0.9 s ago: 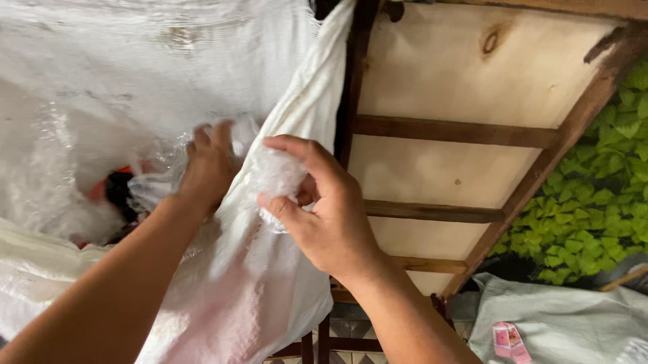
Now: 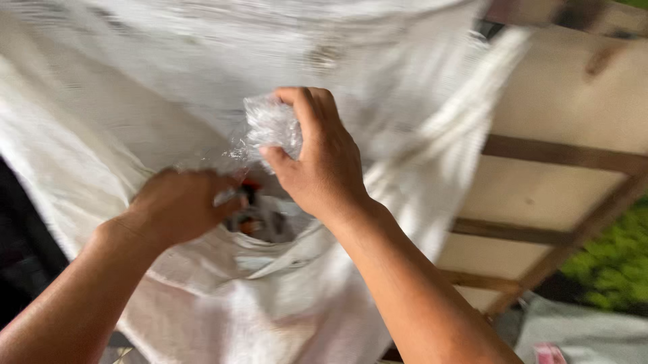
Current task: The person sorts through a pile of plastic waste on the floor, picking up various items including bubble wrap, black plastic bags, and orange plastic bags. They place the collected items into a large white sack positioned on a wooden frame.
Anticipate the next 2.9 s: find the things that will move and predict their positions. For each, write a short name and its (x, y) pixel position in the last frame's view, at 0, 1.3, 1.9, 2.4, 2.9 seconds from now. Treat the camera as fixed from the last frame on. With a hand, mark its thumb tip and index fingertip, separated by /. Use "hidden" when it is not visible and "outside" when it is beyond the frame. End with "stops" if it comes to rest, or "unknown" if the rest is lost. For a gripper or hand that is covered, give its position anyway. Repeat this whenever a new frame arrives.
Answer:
large white woven sack: (263, 192) (202, 198) (329, 193) (329, 193) hidden
left hand: (243, 203)/(231, 195) (187, 298)/(190, 259) (452, 249)/(434, 241) outside outside
right hand: (266, 149)/(277, 100) (213, 245)/(190, 241) (466, 266)/(462, 240) outside outside

